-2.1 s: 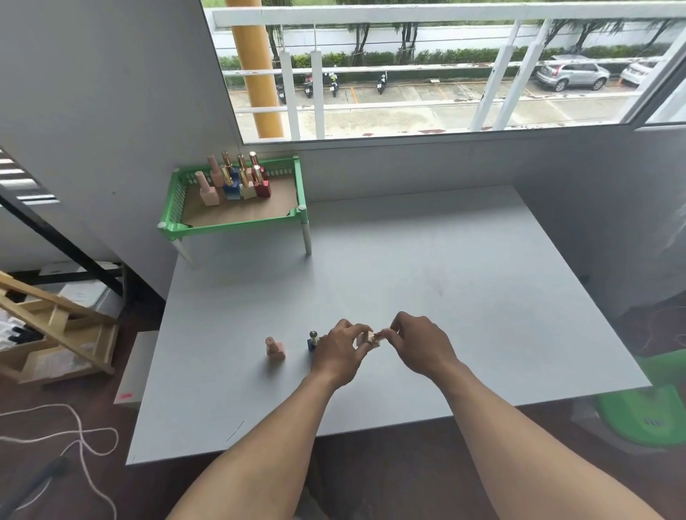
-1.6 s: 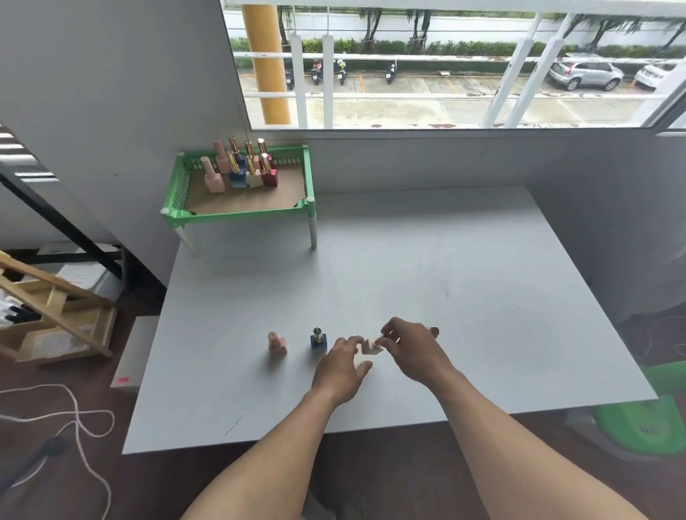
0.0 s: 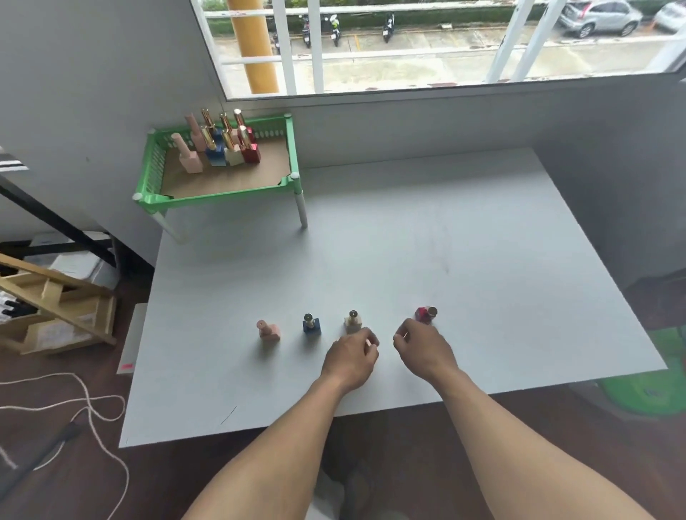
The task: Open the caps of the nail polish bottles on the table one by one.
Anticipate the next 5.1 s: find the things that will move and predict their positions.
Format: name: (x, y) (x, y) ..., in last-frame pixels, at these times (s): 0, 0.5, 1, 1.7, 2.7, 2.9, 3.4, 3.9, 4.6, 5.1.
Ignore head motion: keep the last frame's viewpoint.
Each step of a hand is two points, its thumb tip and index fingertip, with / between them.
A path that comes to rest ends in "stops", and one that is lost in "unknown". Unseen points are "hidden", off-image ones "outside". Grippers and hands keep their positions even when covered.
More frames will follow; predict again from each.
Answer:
red nail polish bottle: (426, 314) (426, 314) (432, 316) (438, 300) (419, 310) (419, 311) (417, 318) (419, 322) stops
left hand: (372, 345)/(377, 345) (421, 331)/(416, 309) (429, 318)/(433, 315) (429, 302)/(433, 292) (418, 313)/(419, 307) (418, 314)/(420, 309) (418, 321)/(416, 314) (421, 325)/(420, 319) (420, 324)/(420, 317) (424, 326)/(420, 323)
right hand: (403, 334)/(401, 341) (441, 348)/(438, 348) (456, 346)/(458, 334) (451, 304)/(448, 292) (447, 300)/(445, 305) (441, 305)/(442, 298) (440, 310)/(442, 306) (442, 314)/(448, 321) (441, 309)/(449, 320) (436, 312)/(445, 318)

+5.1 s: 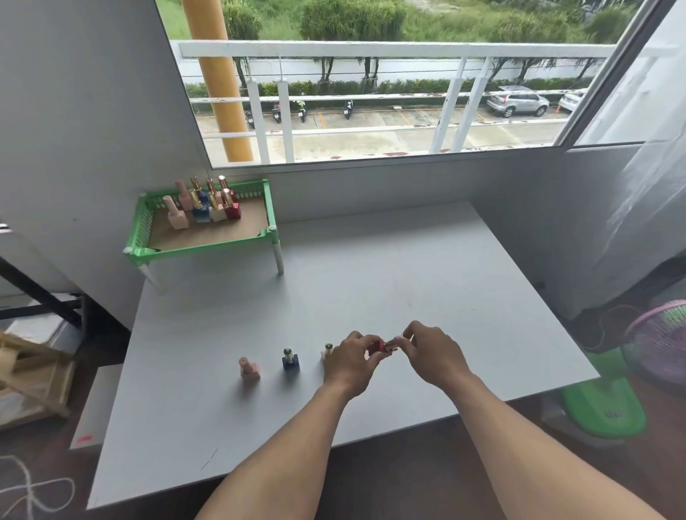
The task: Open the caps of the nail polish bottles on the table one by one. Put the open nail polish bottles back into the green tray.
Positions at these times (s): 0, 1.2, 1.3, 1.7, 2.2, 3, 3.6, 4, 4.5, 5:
pink nail polish bottle: (249, 370) (249, 370) (249, 370) (249, 370) (249, 370) (249, 370) (248, 371) (247, 366) (210, 298) (178, 226)
blue nail polish bottle: (290, 360) (290, 360) (290, 360) (290, 360) (290, 360) (290, 360) (289, 360) (286, 356) (245, 293) (215, 228)
red nail polish bottle: (383, 347) (367, 348) (367, 348) (369, 348) (371, 345) (371, 345) (371, 345) (371, 345) (371, 345) hidden
left hand: (389, 348)/(386, 347) (366, 370)/(363, 349) (365, 370)/(363, 349) (366, 370)/(366, 349) (360, 366)/(355, 374) (256, 391)/(251, 396) (251, 373)/(244, 359) (253, 373)/(250, 370) (215, 302)/(212, 304) (180, 230)/(177, 225)
right hand: (398, 334)/(406, 340) (375, 340)/(375, 338) (373, 339)/(374, 337) (371, 338)/(374, 335) (375, 339)/(386, 349) (297, 384)/(302, 373) (296, 372)/(287, 359) (289, 358)/(289, 361) (246, 297)/(248, 296) (213, 231)/(215, 227)

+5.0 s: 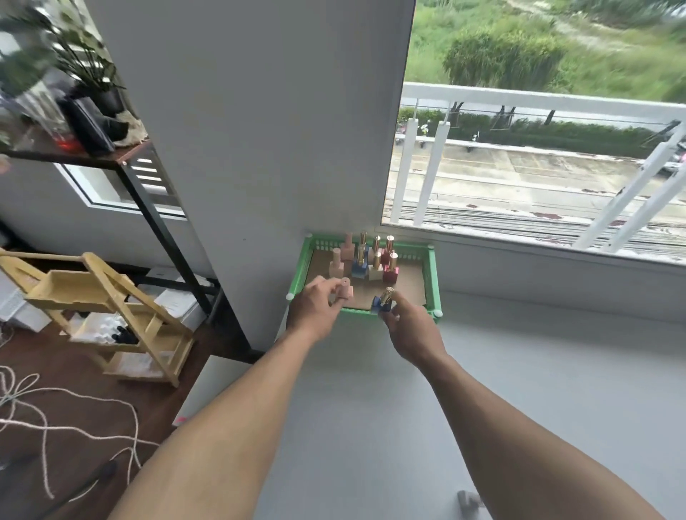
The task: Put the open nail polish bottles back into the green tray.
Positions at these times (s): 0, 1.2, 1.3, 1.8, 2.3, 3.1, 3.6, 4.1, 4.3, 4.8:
pink nail polish bottle: (345, 289) (334, 273) (333, 274) (337, 271) (342, 266) (345, 259) stops
blue nail polish bottle: (383, 302) (358, 281) (357, 280) (356, 275) (357, 270) (360, 261) stops
left hand: (347, 296)/(344, 287) (337, 286)/(326, 275) (336, 284)/(325, 268) (336, 282)/(331, 267) (342, 277)/(339, 264) (343, 271)/(341, 260) (346, 272)/(341, 264) (344, 278)/(340, 282) (364, 286)/(360, 290) (439, 360)/(438, 361)
right hand: (384, 309)/(384, 304) (364, 288)/(364, 285) (362, 288)/(362, 285) (359, 286)/(359, 276) (362, 279)/(360, 279) (366, 271)/(363, 271) (366, 273)/(364, 274) (373, 288)/(369, 295) (386, 288)/(383, 298) (483, 357)/(475, 364)

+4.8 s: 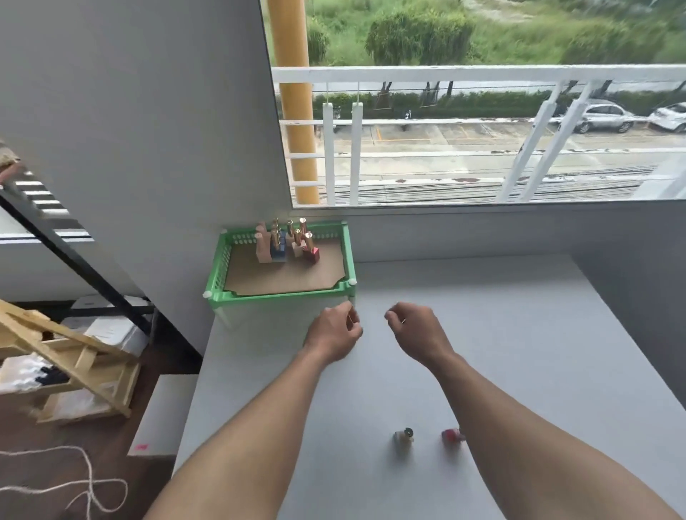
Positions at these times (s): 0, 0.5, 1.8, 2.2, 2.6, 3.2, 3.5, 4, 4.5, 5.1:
cream nail polish bottle: (404, 437) (404, 437) (386, 381) (334, 319) (299, 288) (292, 270) (292, 270) (294, 261) (296, 259) (298, 254)
red nail polish bottle: (451, 436) (451, 436) (418, 386) (364, 321) (327, 287) (315, 270) (313, 273) (310, 265) (312, 260) (315, 253)
left hand: (356, 325)/(356, 326) (389, 432)/(395, 408) (391, 388)/(388, 386) (338, 328)/(335, 328) (302, 295)/(298, 294) (291, 275)/(289, 275) (294, 277)/(290, 276) (295, 269)/(285, 263) (295, 267)/(286, 261) (297, 261)/(289, 267)
right hand: (393, 314)/(388, 321) (482, 420)/(465, 396) (421, 391)/(413, 389) (363, 329)/(360, 321) (322, 292)/(326, 291) (309, 274)/(312, 276) (312, 279)/(310, 279) (313, 271)/(313, 267) (309, 268)/(314, 256) (309, 259)/(315, 249)

